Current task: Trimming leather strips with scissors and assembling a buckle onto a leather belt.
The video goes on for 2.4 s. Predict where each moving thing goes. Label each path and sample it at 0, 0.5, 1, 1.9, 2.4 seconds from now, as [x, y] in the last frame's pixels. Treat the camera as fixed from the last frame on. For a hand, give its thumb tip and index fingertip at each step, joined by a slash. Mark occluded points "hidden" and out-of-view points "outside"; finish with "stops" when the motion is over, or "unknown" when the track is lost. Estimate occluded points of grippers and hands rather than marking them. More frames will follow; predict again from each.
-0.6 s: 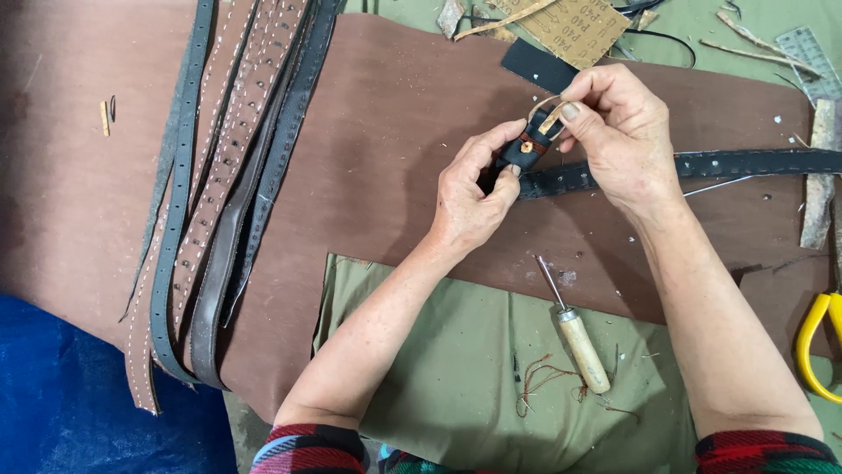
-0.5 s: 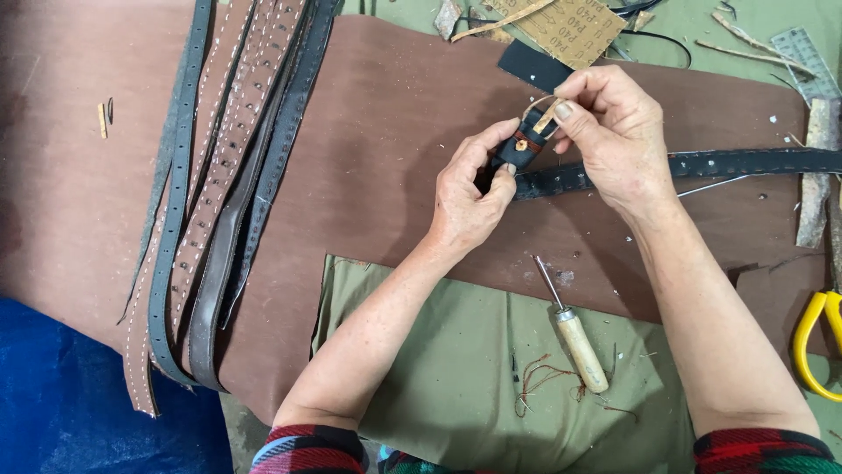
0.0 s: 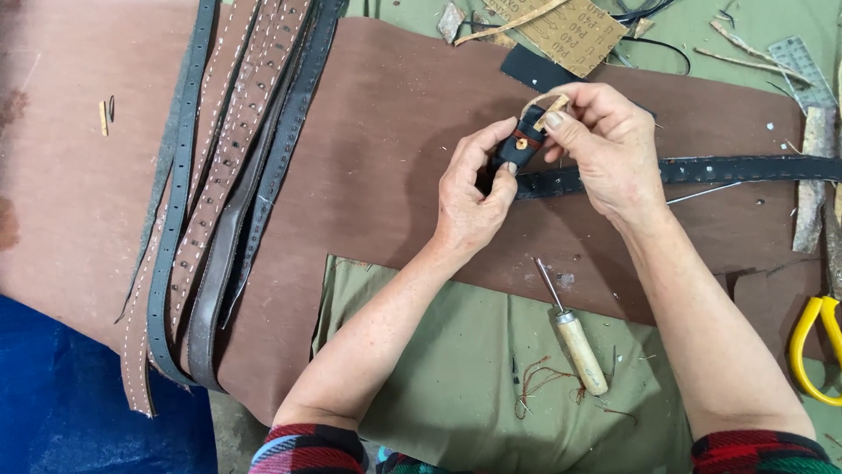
black leather belt with wooden buckle: [563, 182] [562, 183] [556, 184] [544, 183] [514, 161]
left hand: [504, 173]/[509, 126] [502, 174]/[509, 124] [509, 153]/[497, 126] [474, 124]/[465, 113] [422, 111]/[408, 110]
right hand: [546, 115]/[542, 102] [540, 117]/[545, 108] [556, 104]/[552, 93] [543, 125]/[544, 108] [546, 177]/[550, 187]

